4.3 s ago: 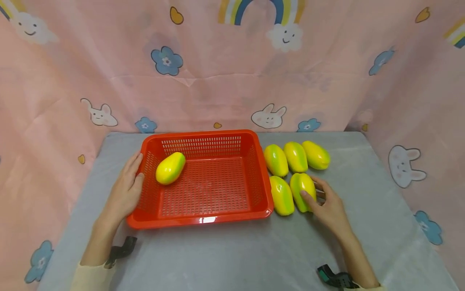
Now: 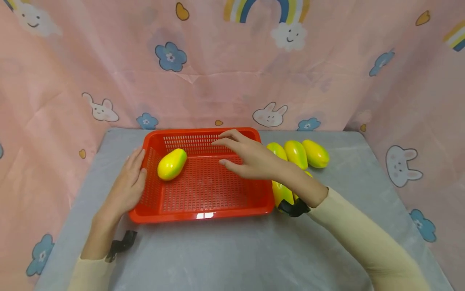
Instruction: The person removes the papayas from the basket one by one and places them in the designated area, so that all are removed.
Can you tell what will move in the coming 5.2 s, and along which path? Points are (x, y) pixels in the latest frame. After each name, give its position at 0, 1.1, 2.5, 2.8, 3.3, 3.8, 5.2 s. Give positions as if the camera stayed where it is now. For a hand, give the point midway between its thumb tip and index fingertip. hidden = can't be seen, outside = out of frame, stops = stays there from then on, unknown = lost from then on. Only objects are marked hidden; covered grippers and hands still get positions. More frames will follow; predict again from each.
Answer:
yellow-green papaya: (171, 164) (171, 164) (170, 167) (170, 168) (173, 170) (177, 170) (208, 162)
right hand: (223, 154) (192, 160) (173, 170) (173, 170) (177, 169) (181, 171) (212, 163)

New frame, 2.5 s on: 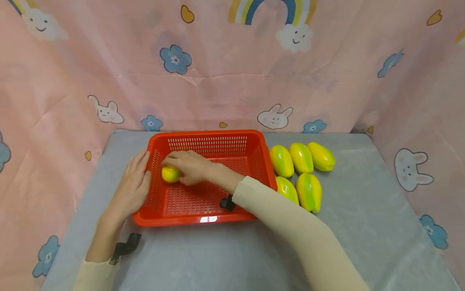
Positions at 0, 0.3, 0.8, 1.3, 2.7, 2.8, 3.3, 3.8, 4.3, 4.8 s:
yellow-green papaya: (174, 170) (175, 170) (177, 172) (181, 173) (213, 165) (215, 165) (229, 164) (244, 164) (267, 166) (290, 166)
right hand: (177, 172) (178, 172) (181, 172) (185, 173) (217, 166) (219, 166) (233, 164) (249, 163) (277, 163) (300, 164)

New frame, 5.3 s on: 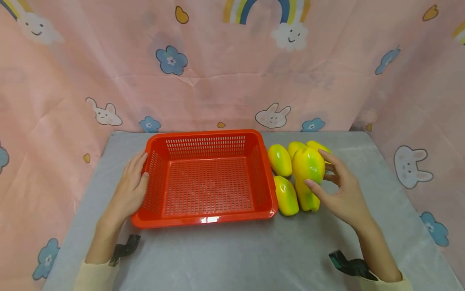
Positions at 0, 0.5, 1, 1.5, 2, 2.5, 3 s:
yellow-green papaya: (308, 168) (329, 172) (335, 180) (332, 187) stops
right hand: (317, 166) (337, 170) (343, 176) (340, 181) (338, 180) (338, 178) (346, 175)

